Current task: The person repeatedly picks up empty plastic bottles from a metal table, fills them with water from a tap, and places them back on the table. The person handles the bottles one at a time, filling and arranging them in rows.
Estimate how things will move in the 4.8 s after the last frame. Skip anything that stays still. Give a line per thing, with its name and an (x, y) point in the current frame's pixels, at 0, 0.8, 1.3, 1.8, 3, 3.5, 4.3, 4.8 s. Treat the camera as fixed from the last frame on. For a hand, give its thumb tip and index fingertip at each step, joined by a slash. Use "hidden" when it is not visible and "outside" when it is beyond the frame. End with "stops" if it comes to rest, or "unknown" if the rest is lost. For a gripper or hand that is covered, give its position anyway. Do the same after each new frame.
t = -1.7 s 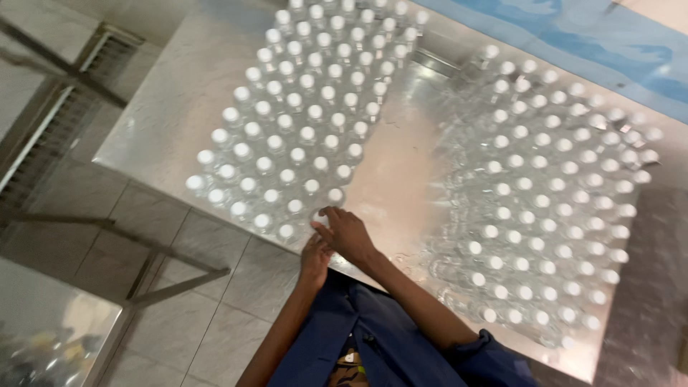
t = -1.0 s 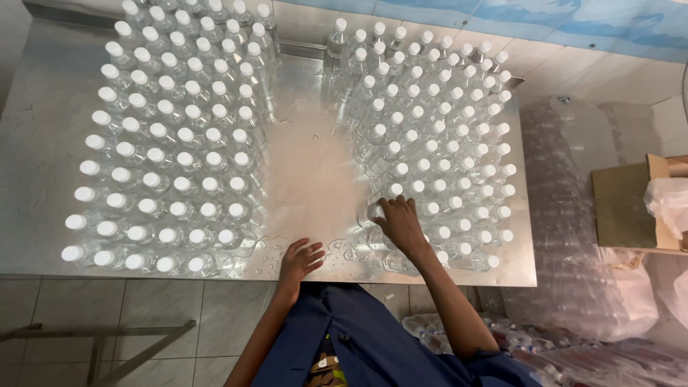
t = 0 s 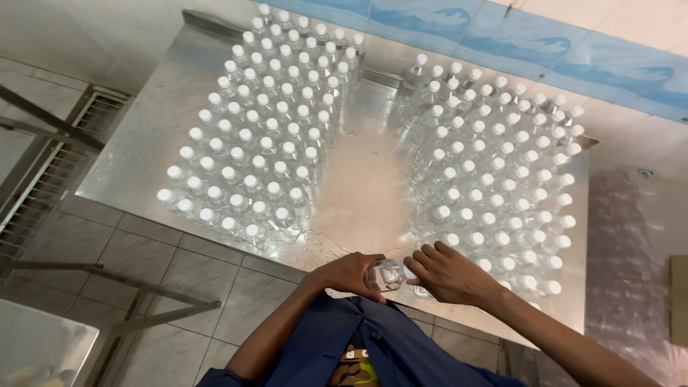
clear plastic bottle with white cap: (381, 275) (343, 249) (363, 253) (370, 264) (349, 294) (323, 274) (275, 249) (281, 239)
left hand: (386, 312)/(388, 271) (350, 263)/(360, 241) (369, 277)/(365, 247) (375, 290)/(373, 261) (366, 322)/(371, 282) (333, 278)/(341, 260) (295, 254)/(256, 255) (294, 261)/(259, 267)
right hand: (408, 292)/(417, 273) (390, 242)/(401, 268) (398, 260)/(395, 245) (389, 269)/(400, 255) (384, 279)/(392, 282) (363, 259)/(372, 280) (278, 256)/(276, 238) (399, 267)/(400, 252)

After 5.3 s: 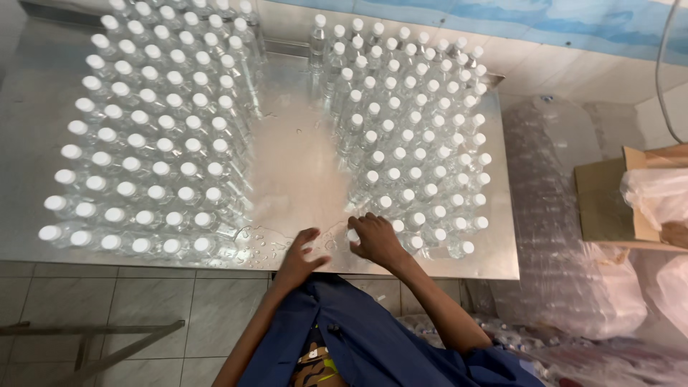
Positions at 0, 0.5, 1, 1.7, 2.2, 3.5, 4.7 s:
clear plastic bottle with white cap: (344, 238) (295, 234) (283, 227) (287, 212) (296, 228) (323, 246) (319, 243)
left hand: (335, 264)/(319, 233) (317, 234)/(297, 224) (300, 234)/(288, 229) (314, 234)/(286, 201) (319, 248)/(301, 215) (332, 270)/(325, 236) (337, 254)/(329, 223)
right hand: (353, 250)/(351, 235) (347, 216)/(353, 194) (351, 240)/(348, 231) (334, 233)/(332, 221) (324, 223)/(307, 222) (341, 241)/(361, 234) (352, 221)/(359, 222)

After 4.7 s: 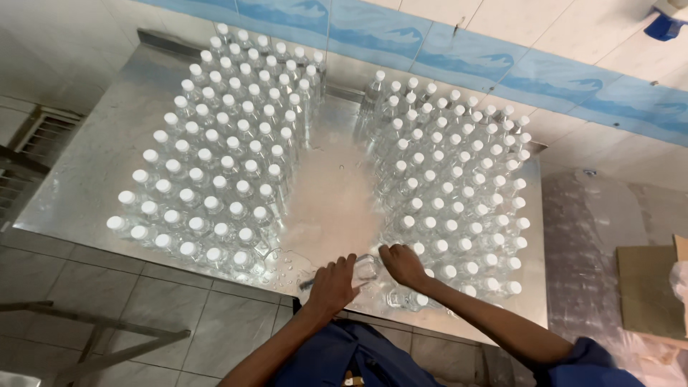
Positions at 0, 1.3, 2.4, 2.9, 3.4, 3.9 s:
clear plastic bottle with white cap: (344, 275) (339, 162) (335, 83) stops
clear plastic bottle with white cap: (373, 95) (373, 95) (366, 94) (332, 186) (323, 241) (320, 242)
left hand: (361, 290)/(358, 257) (359, 199)/(323, 165) (353, 245)/(346, 222) (343, 221)/(311, 180) (337, 258)/(323, 237) (332, 262)/(320, 247)
right hand: (380, 261)/(386, 263) (332, 153)/(339, 151) (365, 92)/(365, 77) (342, 172)/(341, 170) (389, 232)/(389, 217) (386, 269)/(382, 260)

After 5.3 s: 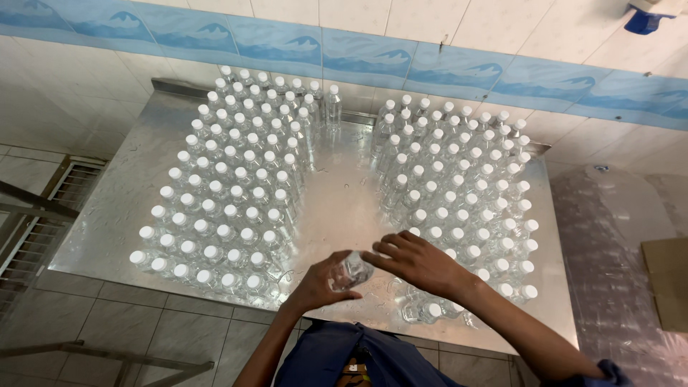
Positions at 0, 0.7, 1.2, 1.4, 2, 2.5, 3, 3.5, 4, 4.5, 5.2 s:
clear plastic bottle with white cap: (348, 272) (361, 303) (359, 309) (357, 296) (355, 274) (346, 229) (330, 128) stops
clear plastic bottle with white cap: (384, 131) (384, 131) (384, 131) (384, 131) (384, 131) (384, 131) (384, 131) (378, 131) (354, 162) (364, 257) (341, 257)
left hand: (363, 306)/(355, 259) (360, 330)/(377, 290) (356, 337)/(379, 320) (359, 322)/(368, 301) (344, 277)/(364, 262) (356, 250)/(340, 215) (354, 257)/(333, 228) (351, 263)/(334, 235) (345, 245)/(327, 219) (367, 251)/(378, 253) (352, 249)/(349, 253)
right hand: (381, 274)/(370, 263) (396, 292)/(409, 292) (399, 313)/(410, 300) (397, 273)/(410, 291) (390, 269)/(399, 301) (352, 220)/(355, 213) (320, 112)/(325, 109) (376, 113)/(377, 110) (359, 167)/(361, 157) (393, 201)/(391, 199) (404, 265)/(395, 262)

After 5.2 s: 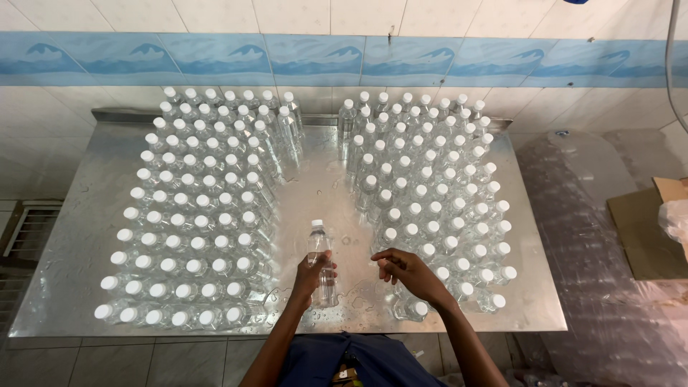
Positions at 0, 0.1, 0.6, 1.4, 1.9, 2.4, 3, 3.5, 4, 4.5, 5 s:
clear plastic bottle with white cap: (321, 266) (323, 265) (321, 264) (325, 247) (321, 275) (335, 266) (344, 277) (347, 294) (329, 331) (334, 293) (327, 309)
left hand: (330, 257)/(329, 260) (332, 258)/(330, 260) (329, 261)/(329, 258) (347, 268)/(332, 253) (336, 272)/(333, 274) (353, 291)/(341, 268) (358, 311)/(349, 276) (357, 327)/(357, 299) (344, 354)/(355, 336) (352, 310)/(338, 284) (332, 337)/(344, 321)
right hand: (382, 268)/(373, 265) (378, 269)/(370, 266) (371, 273)/(363, 271) (357, 266)/(353, 261) (382, 267)/(377, 259) (365, 262)/(352, 233) (360, 259)/(396, 276) (365, 265)/(386, 282) (368, 323)/(378, 298) (366, 269)/(371, 268) (357, 290)/(365, 287)

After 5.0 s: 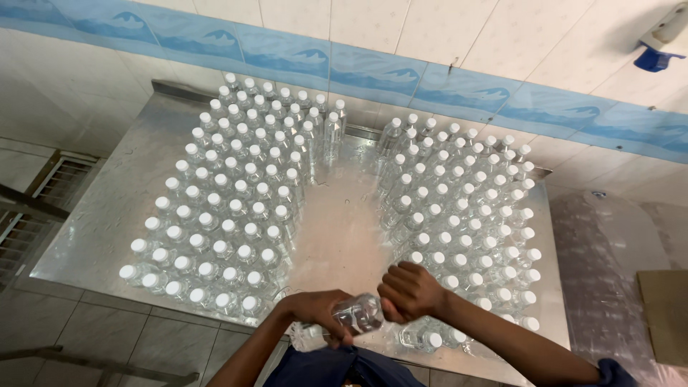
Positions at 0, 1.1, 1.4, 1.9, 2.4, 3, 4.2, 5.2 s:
clear plastic bottle with white cap: (346, 319) (336, 220) (330, 160) (325, 150) stops
left hand: (348, 348)/(361, 336) (342, 263)/(316, 226) (333, 283)/(322, 259) (332, 279)/(328, 257) (332, 278)/(330, 259) (335, 287)/(337, 273) (338, 289)/(339, 275) (366, 315)/(368, 299)
right hand: (383, 308)/(388, 306) (335, 217)/(345, 207) (328, 161)/(337, 155) (318, 166)/(353, 130) (320, 167)/(343, 119) (318, 169)/(342, 121) (317, 163)/(332, 133) (394, 252)/(391, 235)

